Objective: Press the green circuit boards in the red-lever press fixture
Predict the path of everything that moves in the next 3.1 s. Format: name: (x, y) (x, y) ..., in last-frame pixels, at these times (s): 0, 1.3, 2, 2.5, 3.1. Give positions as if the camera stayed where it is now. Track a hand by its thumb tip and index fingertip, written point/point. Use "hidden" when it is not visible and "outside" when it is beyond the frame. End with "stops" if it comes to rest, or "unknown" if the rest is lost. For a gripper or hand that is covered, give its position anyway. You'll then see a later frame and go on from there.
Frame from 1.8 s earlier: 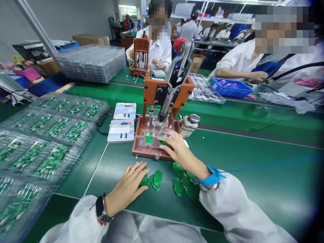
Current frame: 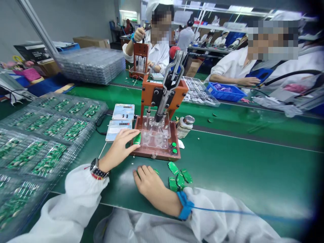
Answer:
red-handled press lever: (175, 52) (175, 52) (175, 52) (175, 52) (177, 104)
green circuit board: (137, 139) (146, 138) stops
left hand: (138, 143)/(141, 133) (147, 140)/(153, 133) (146, 141)/(149, 131) (134, 138)/(134, 124) (127, 135)/(131, 117)
right hand: (141, 179)/(128, 178) (161, 141)/(160, 134) (160, 145)/(159, 141) (180, 123)/(177, 121) (176, 102)/(168, 91)

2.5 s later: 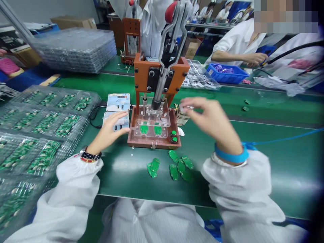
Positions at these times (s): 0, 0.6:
red-handled press lever: (171, 12) (180, 76)
left hand: (131, 128)/(130, 114) (125, 127)/(127, 107)
right hand: (181, 109)/(177, 107) (177, 76)/(166, 51)

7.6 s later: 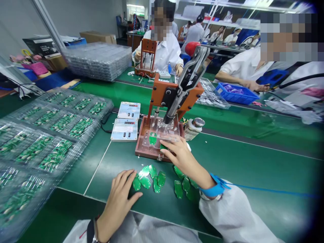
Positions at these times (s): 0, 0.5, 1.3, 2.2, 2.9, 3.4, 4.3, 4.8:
green circuit board: (153, 139) (153, 141) (153, 137) (224, 120) (253, 127) stops
green circuit board: (164, 145) hidden hidden hidden (262, 126) stops
green circuit board: (137, 183) (139, 185) (145, 184) (143, 188) (153, 140) stops
green circuit board: (145, 182) (145, 182) (145, 182) (145, 182) (147, 177) (145, 174) (167, 143) (166, 142)
left hand: (138, 190)/(139, 171) (139, 189)/(143, 174) (146, 186)/(150, 177) (144, 189)/(148, 179) (158, 144)/(160, 134) (154, 143)/(158, 135) (153, 143)/(156, 133) (153, 144)/(155, 133)
right hand: (162, 148)/(158, 142) (153, 150)/(151, 140) (152, 144)/(144, 138) (221, 115)/(223, 112) (152, 178)/(147, 178) (148, 178)/(146, 180) (163, 147)/(165, 136) (164, 145)/(163, 141)

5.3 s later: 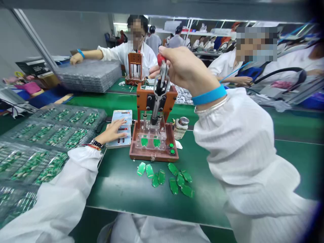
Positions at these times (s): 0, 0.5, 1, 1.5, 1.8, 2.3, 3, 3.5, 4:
red-handled press lever: (161, 59) (158, 121) (159, 121) (163, 121) (163, 120) (163, 118) (164, 120) (161, 119) (159, 119)
left hand: (128, 133)/(127, 122) (128, 141)/(130, 122) (123, 143)/(124, 121) stops
right hand: (165, 39)/(158, 53) (158, 123)/(148, 123) (152, 128)/(152, 130) (154, 129)/(153, 130) (155, 128)/(153, 130) (154, 128)/(153, 129) (159, 128)/(152, 128) (162, 128)/(150, 123) (162, 128)/(152, 126)

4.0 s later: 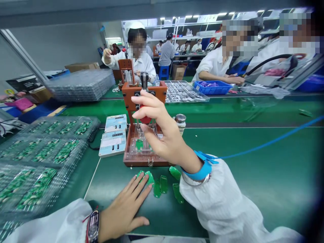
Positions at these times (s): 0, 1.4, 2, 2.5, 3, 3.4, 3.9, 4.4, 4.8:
red-handled press lever: (145, 116) (144, 117) (141, 107) (143, 58) stops
green circuit board: (139, 144) (139, 144) (139, 144) (139, 144) (139, 144) (137, 147) (172, 132) (207, 117) (207, 114)
green circuit board: (140, 175) (133, 174) hidden hidden hidden (130, 181) (123, 149) (138, 152) (145, 149)
green circuit board: (150, 179) hidden (148, 184) (148, 180) (148, 181) (137, 174) (129, 145) (146, 149) (153, 147)
left hand: (148, 221)/(153, 186) (148, 196)/(137, 176) (150, 210)/(150, 177) (150, 193)/(147, 174) (149, 190)/(148, 174) (138, 181)/(136, 165) (131, 147)/(129, 136) (146, 153)/(149, 144) (153, 152)/(154, 140)
right hand: (150, 126)/(134, 123) (148, 128)/(132, 123) (133, 118)/(130, 117) (167, 77)/(165, 75) (148, 151)/(145, 146) (142, 148)/(136, 143) (138, 151)/(134, 145) (202, 120)/(200, 118) (200, 105)/(197, 102)

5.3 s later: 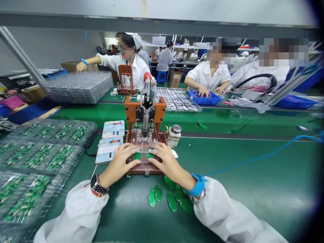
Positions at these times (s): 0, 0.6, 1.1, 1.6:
left hand: (139, 160)/(141, 149) (138, 157)/(141, 149) (138, 157)/(139, 146) (126, 149)/(124, 134)
right hand: (149, 158)/(146, 153) (150, 158)/(147, 155) (160, 145)/(154, 143) unknown

